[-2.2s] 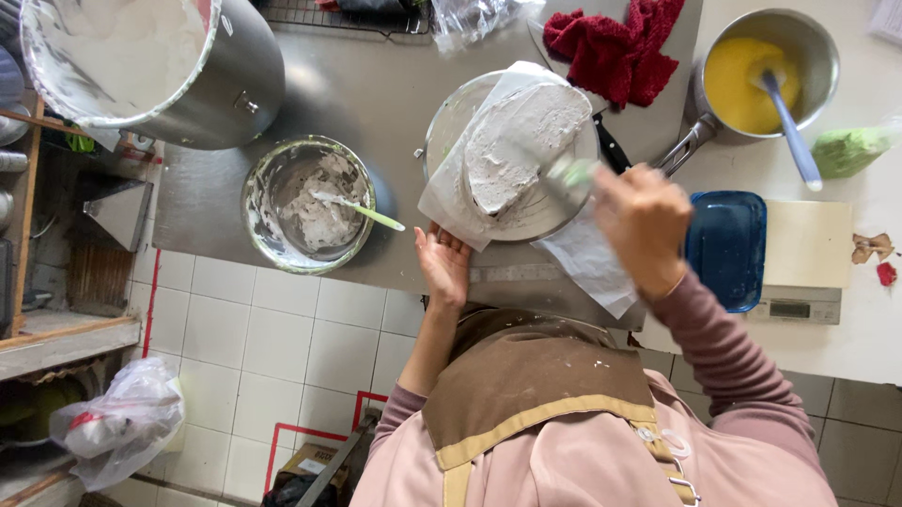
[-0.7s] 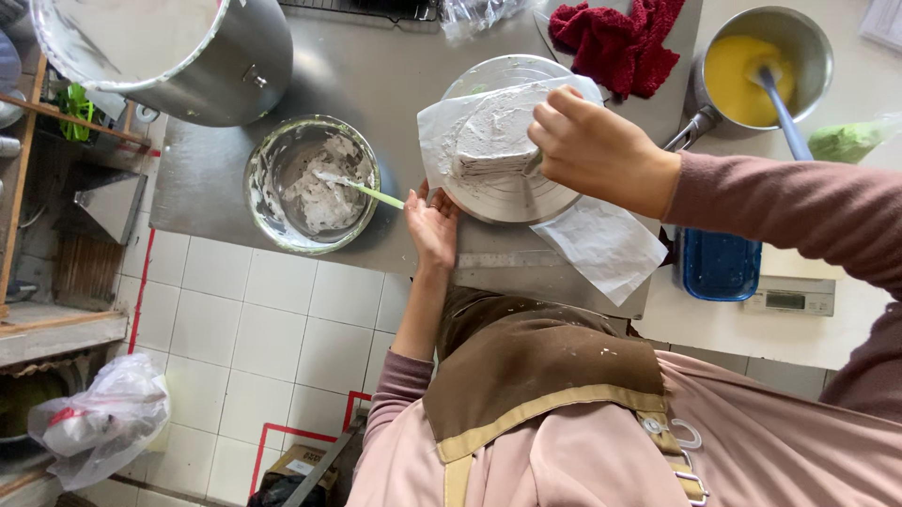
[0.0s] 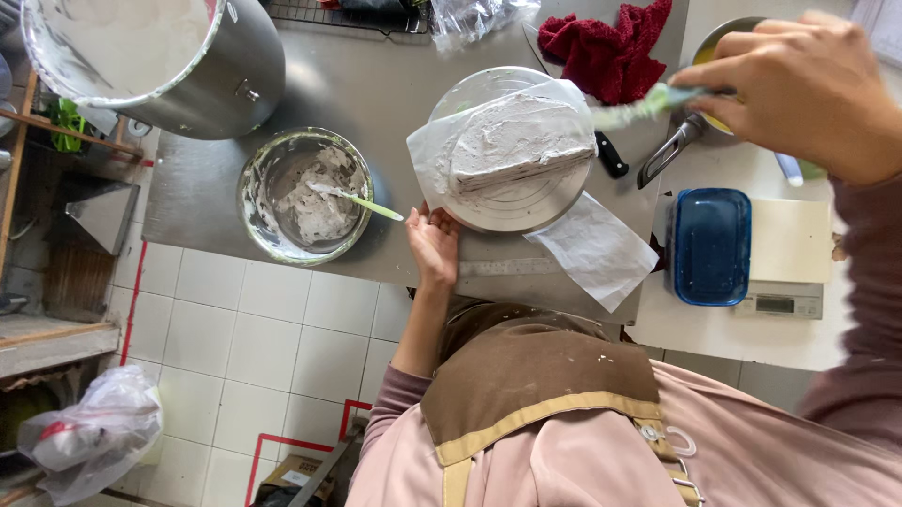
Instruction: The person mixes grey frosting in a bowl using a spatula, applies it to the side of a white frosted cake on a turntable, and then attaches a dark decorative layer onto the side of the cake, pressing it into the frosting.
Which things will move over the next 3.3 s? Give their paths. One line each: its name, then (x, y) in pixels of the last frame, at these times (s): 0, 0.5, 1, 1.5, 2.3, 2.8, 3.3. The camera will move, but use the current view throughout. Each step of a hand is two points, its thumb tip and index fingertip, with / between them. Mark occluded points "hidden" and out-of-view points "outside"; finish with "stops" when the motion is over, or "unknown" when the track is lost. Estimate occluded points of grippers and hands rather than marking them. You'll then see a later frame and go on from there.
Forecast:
blue-handled offset spatula: (651, 103) (542, 136) (532, 153) (543, 134) (558, 125) (586, 104) (591, 102)
left hand: (412, 211)/(433, 192) (420, 217)/(451, 204) (420, 219)/(449, 203) (421, 219)/(451, 204) (446, 230)/(481, 219) (426, 226)/(468, 213) (430, 228)/(471, 214)
right hand: (699, 113)/(688, 92) (574, 139)/(559, 127) (561, 164)/(557, 147) (573, 145)/(564, 129) (579, 140)/(584, 121) (607, 122)/(613, 115) (611, 115)/(618, 109)

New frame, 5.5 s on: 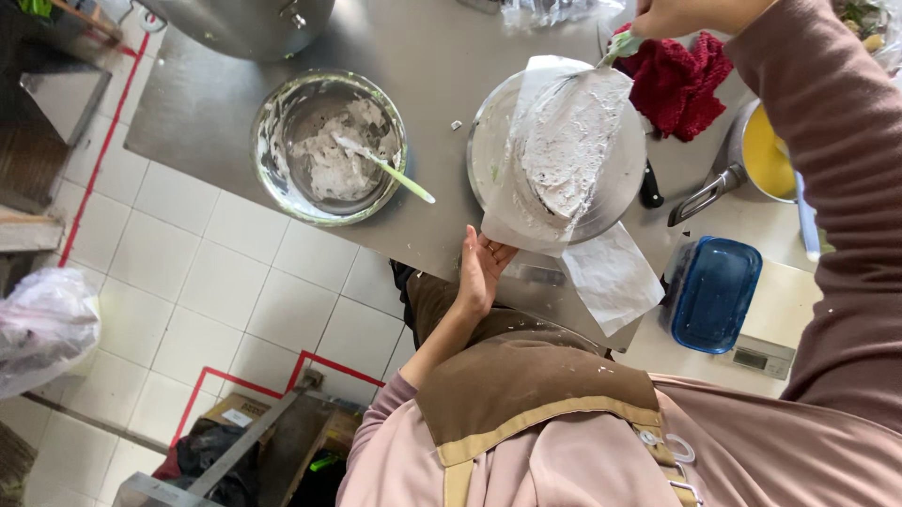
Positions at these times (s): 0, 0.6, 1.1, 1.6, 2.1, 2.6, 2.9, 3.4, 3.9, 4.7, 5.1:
blue-handled offset spatula: (617, 49) hidden hidden (568, 206) (365, 214) (342, 202) (349, 191) stops
white frosted half-round cake on parchment: (569, 141) (558, 164) (568, 128) (576, 145) (565, 149) (565, 149) (565, 149) (565, 149) (565, 149) (577, 148) (566, 148)
clear plastic smoothing strip: (533, 275) (533, 275) (533, 275) (533, 275) (533, 275) (533, 275) (533, 275) (533, 275) (533, 275) (511, 293) (573, 293)
left hand: (465, 228)/(504, 220) (452, 222)/(494, 212) (450, 221)/(490, 209) (439, 216)/(475, 200) (336, 247)/(353, 228) (253, 210)/(276, 193) (231, 174)/(239, 163) (258, 95)/(270, 82) (328, 25)/(342, 3) (489, 190)/(508, 205) (464, 185)/(484, 183)
right hand: (630, 34)/(640, 25) (566, 107)/(577, 108) (548, 194)/(559, 190) (597, 232)/(592, 211) (391, 232)/(395, 214) (359, 220)/(366, 201) (420, 42)/(433, 29) outside unknown

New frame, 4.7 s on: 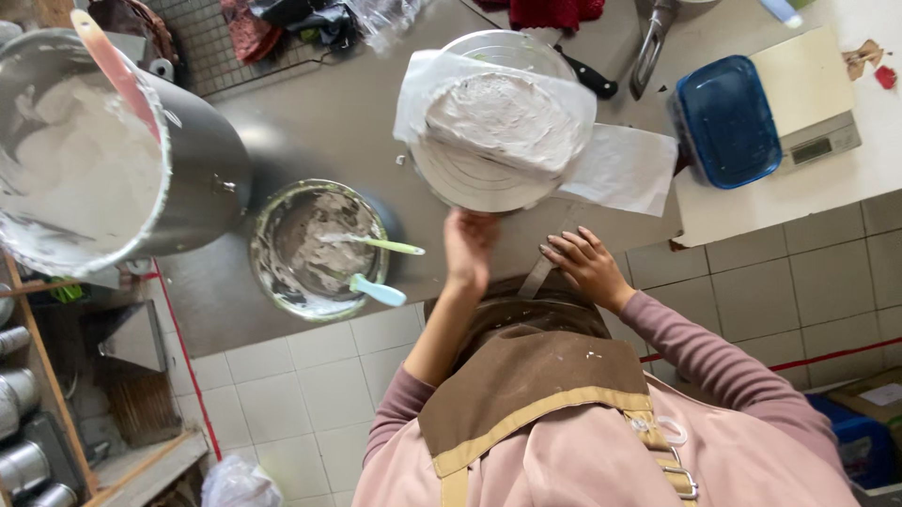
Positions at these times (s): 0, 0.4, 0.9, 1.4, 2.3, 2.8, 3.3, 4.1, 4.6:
round metal cake turntable: (495, 123) (494, 131) (489, 129) (482, 142) (493, 148) (497, 153) (501, 166) hidden hidden
white frosted half-round cake on parchment: (502, 121) (494, 127) (483, 122) (471, 135) (464, 153) (462, 163) hidden hidden hidden
clear plastic smoothing strip: (541, 272) (591, 244) (636, 201) (566, 195) (508, 171) hidden hidden hidden hidden
left hand: (454, 207)/(480, 207) (431, 218)/(449, 202) (450, 239)/(476, 214) (422, 240)/(440, 213) (423, 232)/(444, 201) (418, 229)/(437, 199) (412, 228)/(430, 193) unknown
right hand: (561, 270)/(543, 250) (592, 254)/(588, 249) (673, 132)/(675, 132) (588, 178)/(599, 165) (508, 158)/(504, 163) unknown

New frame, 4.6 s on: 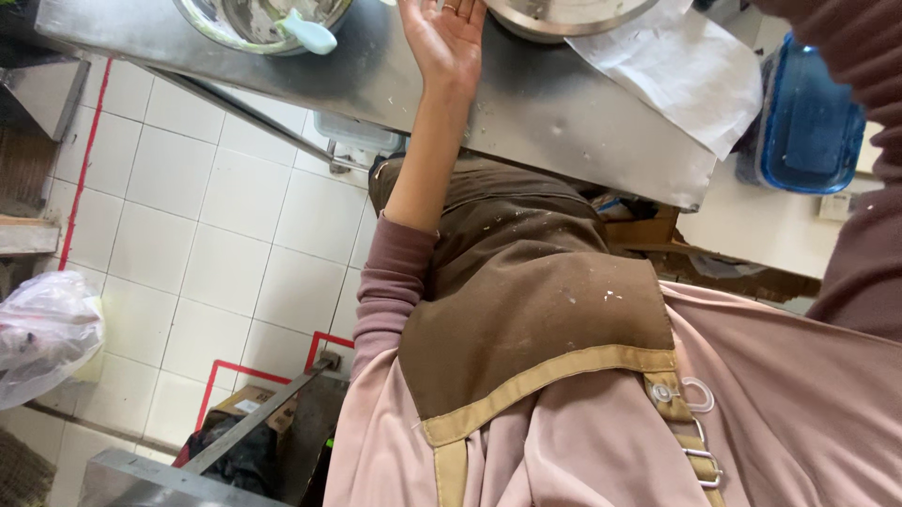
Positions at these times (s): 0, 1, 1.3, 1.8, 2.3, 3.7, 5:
round metal cake turntable: hidden outside (553, 5) (562, 15) (559, 11) outside outside
right hand: (689, 94)/(701, 71) (652, 127)/(670, 99) (648, 132)/(667, 100) (636, 151)/(657, 116) (631, 156)/(655, 116) outside outside

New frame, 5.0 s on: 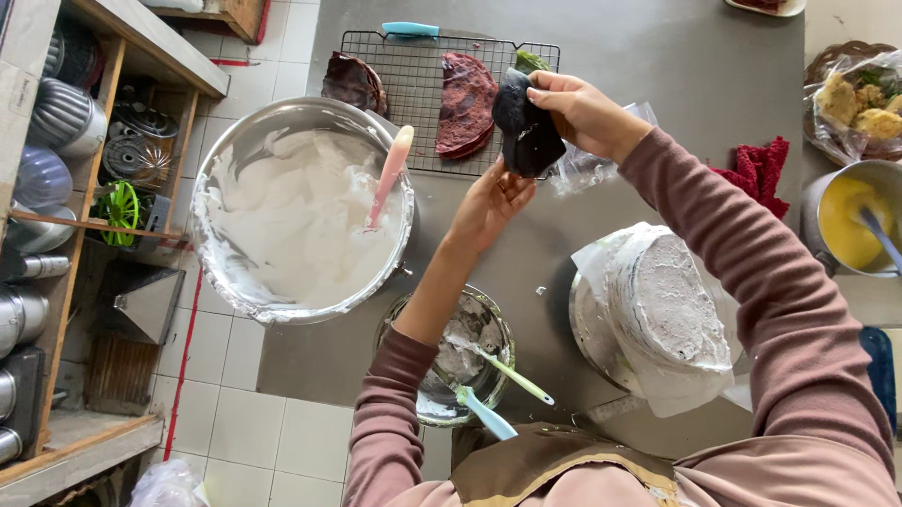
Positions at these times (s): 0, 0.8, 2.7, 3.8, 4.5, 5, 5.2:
dark half-round crepe layer: (530, 134) (510, 162) (877, 239) outside (802, 360) (766, 336) (772, 338)
folded charcoal crepe layer: (513, 101) hidden (500, 131) stops
left hand: (495, 159)/(508, 160) (497, 166)/(510, 159) (762, 214)/(757, 159) (844, 328)/(847, 318) (717, 289)/(739, 267) (703, 258)/(712, 246) (710, 265)/(725, 247)
right hand: (532, 92)/(519, 94) (517, 169)/(500, 141) (889, 204)/(875, 164) (773, 393)/(783, 368) (772, 373)/(763, 355) (723, 368)/(721, 350) (720, 377)/(714, 358)

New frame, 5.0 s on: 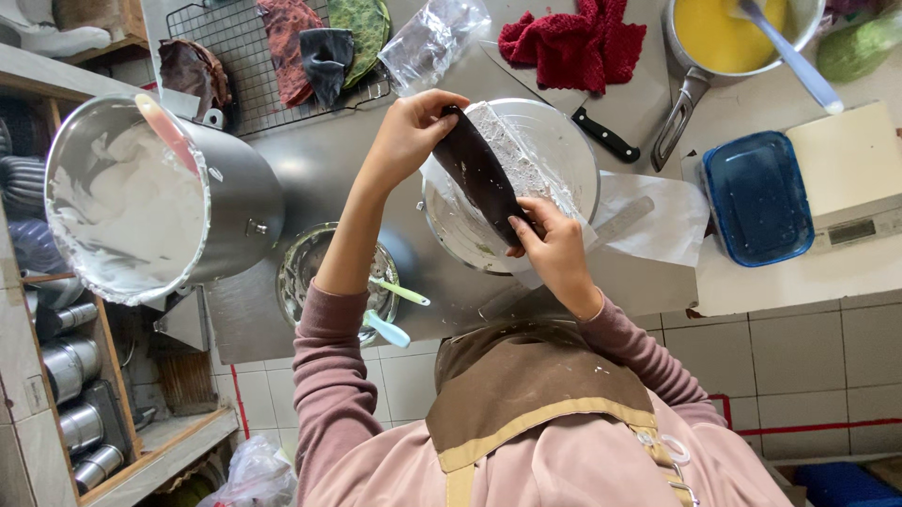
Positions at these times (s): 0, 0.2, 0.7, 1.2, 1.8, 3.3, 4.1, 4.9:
dark half-round crepe layer: (482, 175) (475, 176) (491, 168) (494, 169) (501, 171) (516, 177) (512, 182) (505, 187)
left hand: (456, 119)/(465, 104) (450, 124)/(460, 101) (465, 110)/(466, 98) (471, 107)/(466, 100) (468, 108)/(459, 106) (500, 193)/(473, 139) (495, 183)/(464, 139) (481, 191)/(450, 153)
right hand: (513, 220)/(511, 203) (510, 230)/(506, 213) (529, 212)/(529, 194) (537, 211)/(544, 192) (544, 207)/(569, 180) (512, 251)/(505, 197) (509, 251)/(501, 193) (497, 248)/(489, 193)

